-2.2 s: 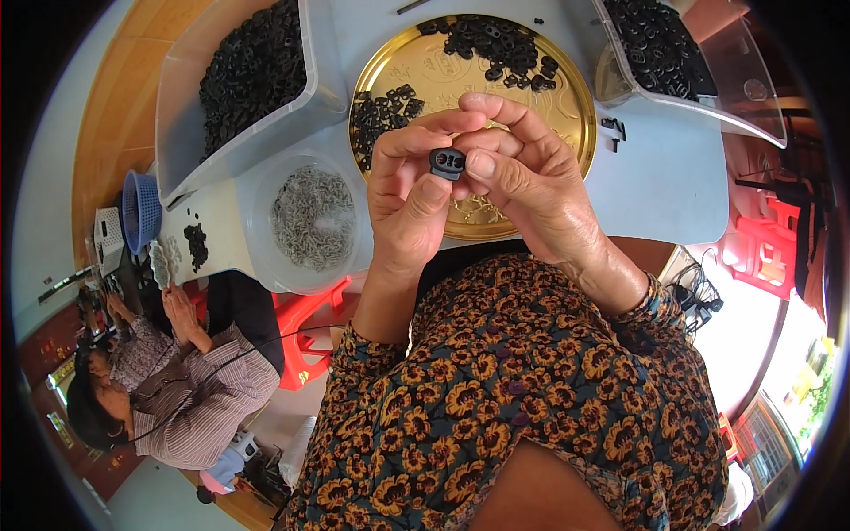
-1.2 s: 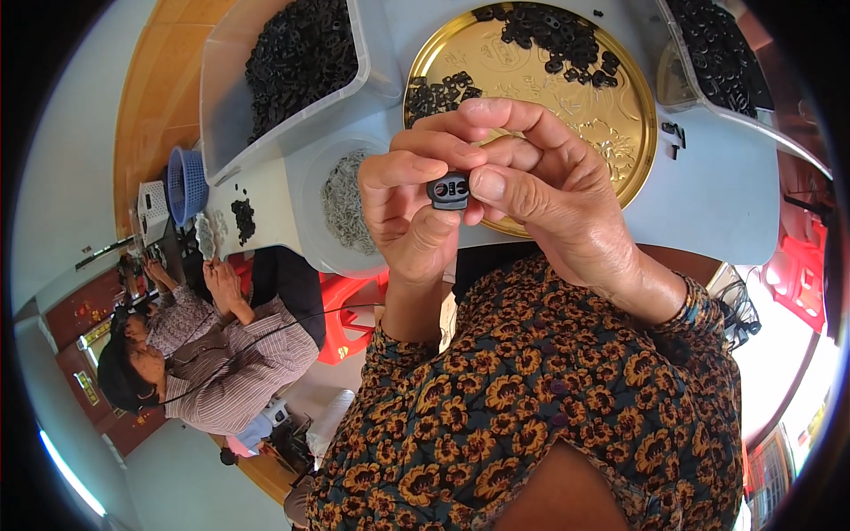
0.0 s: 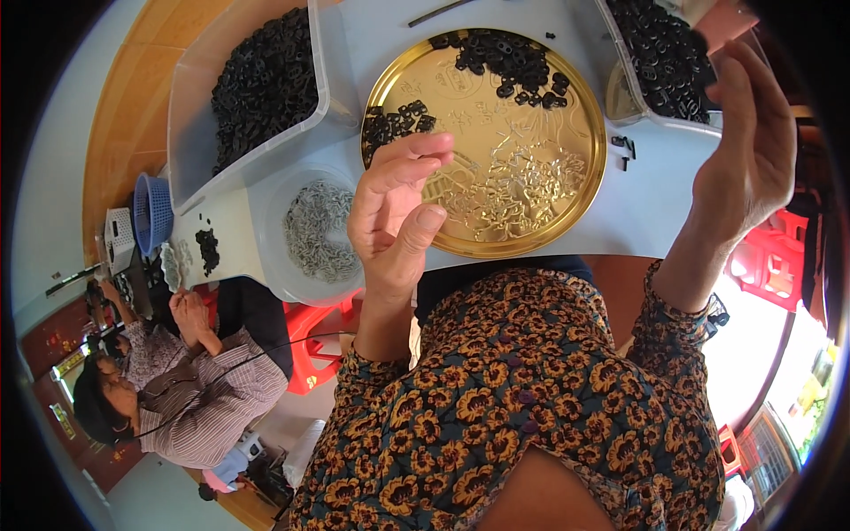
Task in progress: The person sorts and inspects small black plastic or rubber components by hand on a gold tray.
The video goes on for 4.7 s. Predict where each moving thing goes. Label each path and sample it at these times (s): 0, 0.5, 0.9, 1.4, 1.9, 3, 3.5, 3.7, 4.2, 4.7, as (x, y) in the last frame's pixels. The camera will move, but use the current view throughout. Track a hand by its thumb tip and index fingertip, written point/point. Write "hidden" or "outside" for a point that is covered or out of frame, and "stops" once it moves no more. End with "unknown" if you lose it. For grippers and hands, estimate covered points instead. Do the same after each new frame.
black oval plastic housing: hidden (481, 96) (501, 90) (493, 86) (452, 103) stops
left hand: (442, 214)/(425, 160) (450, 212)/(449, 180) (455, 217)/(458, 188) (457, 199)/(462, 178) (446, 204)/(452, 184) (449, 200)/(457, 182) (455, 183)/(462, 167) (453, 161)/(462, 149) (473, 154)/(470, 135) (485, 179)/(486, 168)
right hand: (726, 69)/(733, 53) (520, 100)/(512, 85) (529, 103)/(519, 81) (517, 85)/(513, 74) (519, 77)/(514, 67) (523, 100)/(527, 92) (515, 92)/(522, 86) (509, 81)/(517, 77) (484, 127)/(479, 133) (492, 157)/(484, 153)

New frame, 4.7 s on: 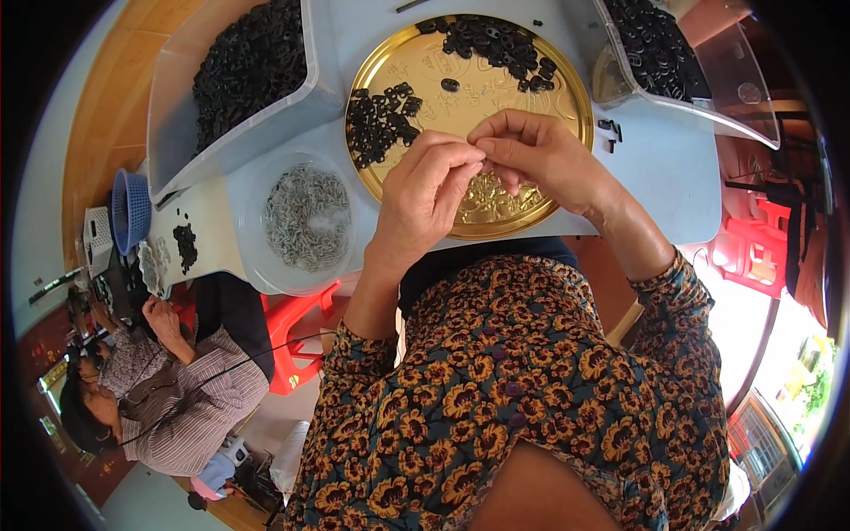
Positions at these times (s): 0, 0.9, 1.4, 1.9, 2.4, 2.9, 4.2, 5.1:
small black plastic plunger insert: (464, 141) (449, 163) (443, 144) (385, 157) (415, 171) (440, 173) (449, 146) (451, 140)
left hand: (477, 164)/(479, 152) (440, 168)/(441, 157) (433, 148)/(433, 137) (375, 165)/(376, 149) (405, 179)/(402, 163) (431, 181)/(430, 165) (440, 153)/(436, 137) (440, 146)/(438, 132)
right hand: (484, 141)/(475, 139) (501, 89)/(499, 77) (484, 109)/(486, 105) (496, 106)/(500, 97) (527, 90)/(530, 87) (495, 106)/(502, 101) (461, 127)/(458, 134) (459, 130)/(461, 128)

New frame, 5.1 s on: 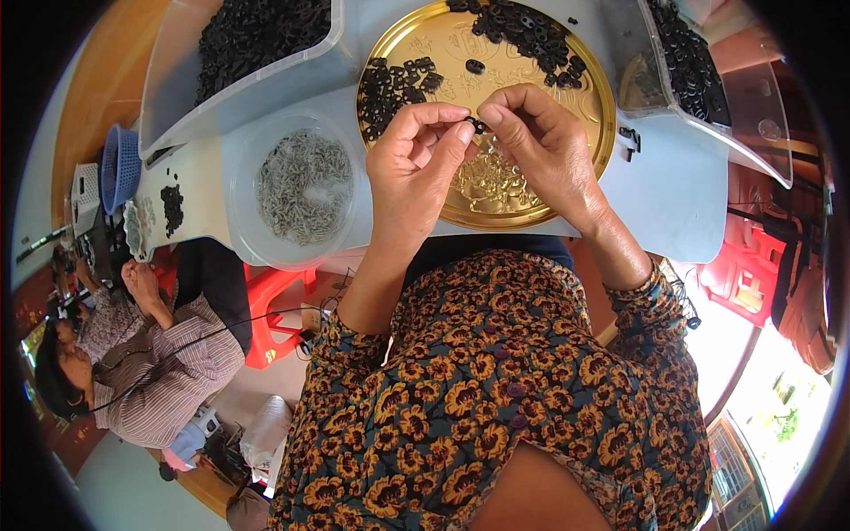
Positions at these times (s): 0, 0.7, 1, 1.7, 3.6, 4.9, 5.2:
small black plastic plunger insert: (475, 125) (475, 126) (475, 125) (473, 119) (401, 146) (367, 152) (366, 153)
left hand: (464, 129)/(463, 114) (464, 130)/(463, 115) (464, 130)/(464, 115) (464, 124)/(465, 112) (390, 153)/(390, 135) (357, 162)/(361, 148) (356, 163)/(359, 149)
right hand: (486, 115)/(486, 114) (486, 115)/(485, 111) (482, 120)/(483, 115) (489, 109)/(486, 112) (484, 131)/(488, 126) (423, 124)/(424, 118) (413, 129)/(418, 120)

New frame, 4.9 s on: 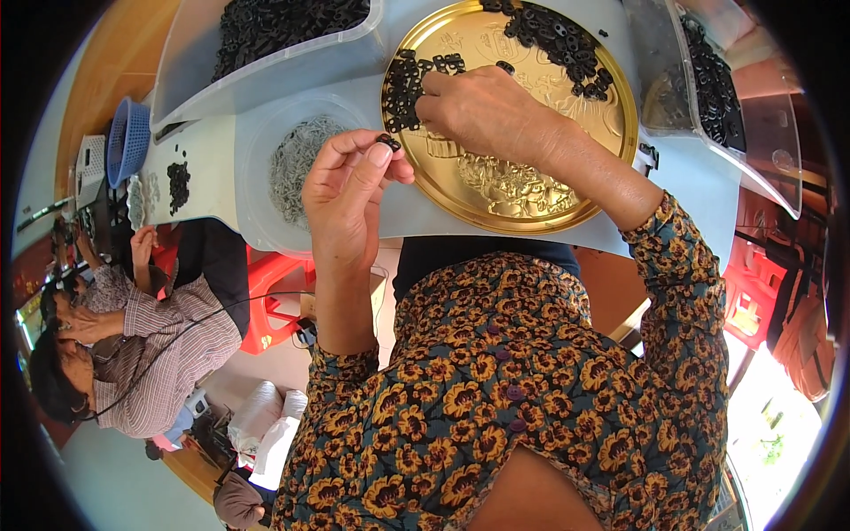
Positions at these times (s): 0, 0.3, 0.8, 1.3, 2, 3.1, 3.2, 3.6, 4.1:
small black plastic plunger insert: (388, 142) (386, 143) (393, 144) (450, 131) (466, 123) (487, 122) stops
left hand: (377, 151)/(382, 137) (376, 152)/(380, 138) (380, 153)/(385, 138) (442, 137)/(444, 116) (456, 127)/(462, 113) (480, 127)/(480, 113) stops
right hand: (445, 118)/(447, 112) (434, 122)/(439, 114) (445, 143)/(448, 135) (485, 117)/(484, 113) (502, 110)/(495, 96) (498, 106)/(499, 117) (497, 106)/(498, 117) (496, 112)/(503, 111) (496, 114)/(502, 115)

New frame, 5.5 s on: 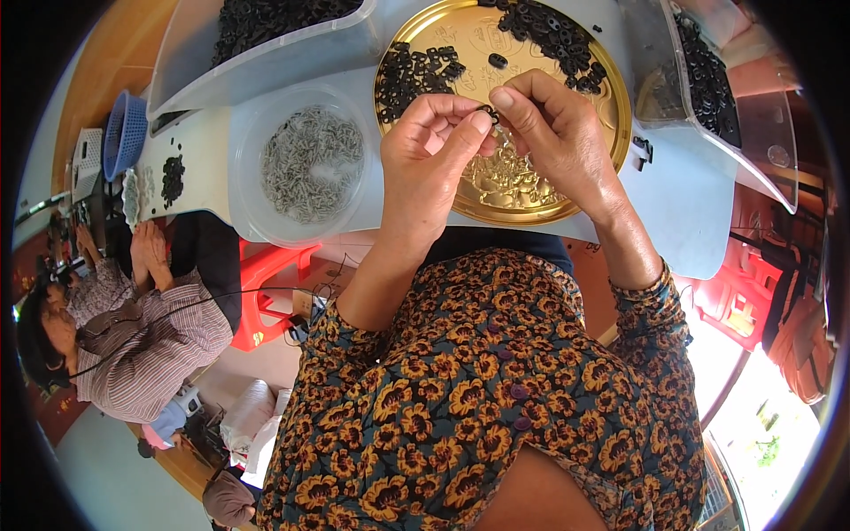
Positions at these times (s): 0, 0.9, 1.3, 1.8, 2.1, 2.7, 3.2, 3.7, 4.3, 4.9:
small metal spring: hidden hidden (503, 96) (498, 123) (500, 124) hidden hidden hidden hidden hidden
left hand: (484, 118)/(482, 107) (486, 118)/(486, 109) (478, 115)/(478, 106) (482, 121)/(481, 117) (486, 127)/(485, 122) (481, 121)/(479, 113) (482, 127)/(482, 126) unknown
right hand: (496, 98)/(501, 108) (492, 108)/(497, 111) (513, 97)/(513, 102) (512, 124)/(514, 108) (509, 127)/(513, 116) (503, 122)/(508, 116) (503, 130)/(513, 117) (495, 127)/(511, 121) (499, 112)/(499, 121) (495, 124)/(507, 112)

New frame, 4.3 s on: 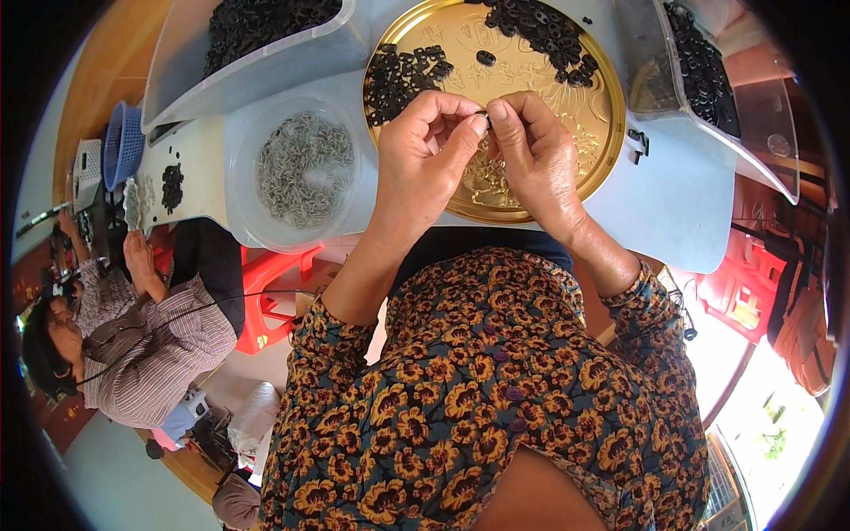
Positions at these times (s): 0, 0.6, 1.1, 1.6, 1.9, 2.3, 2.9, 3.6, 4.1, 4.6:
black oval plastic housing: (486, 57) (486, 57) (486, 57) (486, 57) (480, 63) (482, 68) (471, 80) (483, 84) (489, 89) (479, 101)
small black plastic plunger insert: (483, 118) (474, 122) (482, 117) (447, 115) (445, 112) (449, 109) (448, 114) (446, 112) (446, 104) (446, 104)
left hand: (481, 122)/(476, 117) (470, 121)/(468, 118) (479, 123)/(474, 114) (440, 119)/(441, 110) (438, 118)/(438, 106) (441, 111)/(443, 94) (440, 121)/(446, 96) (433, 118)/(443, 97) (436, 110)/(441, 93) (440, 107)/(441, 94)
right hand: (488, 108)/(489, 118) (484, 121)/(496, 109) (486, 112)/(489, 118) (501, 53)/(497, 43) (486, 61)/(485, 51) (499, 74)/(484, 60) (491, 90)/(485, 71) (492, 99)/(480, 75) (491, 106)/(484, 81) (487, 106)/(476, 93)

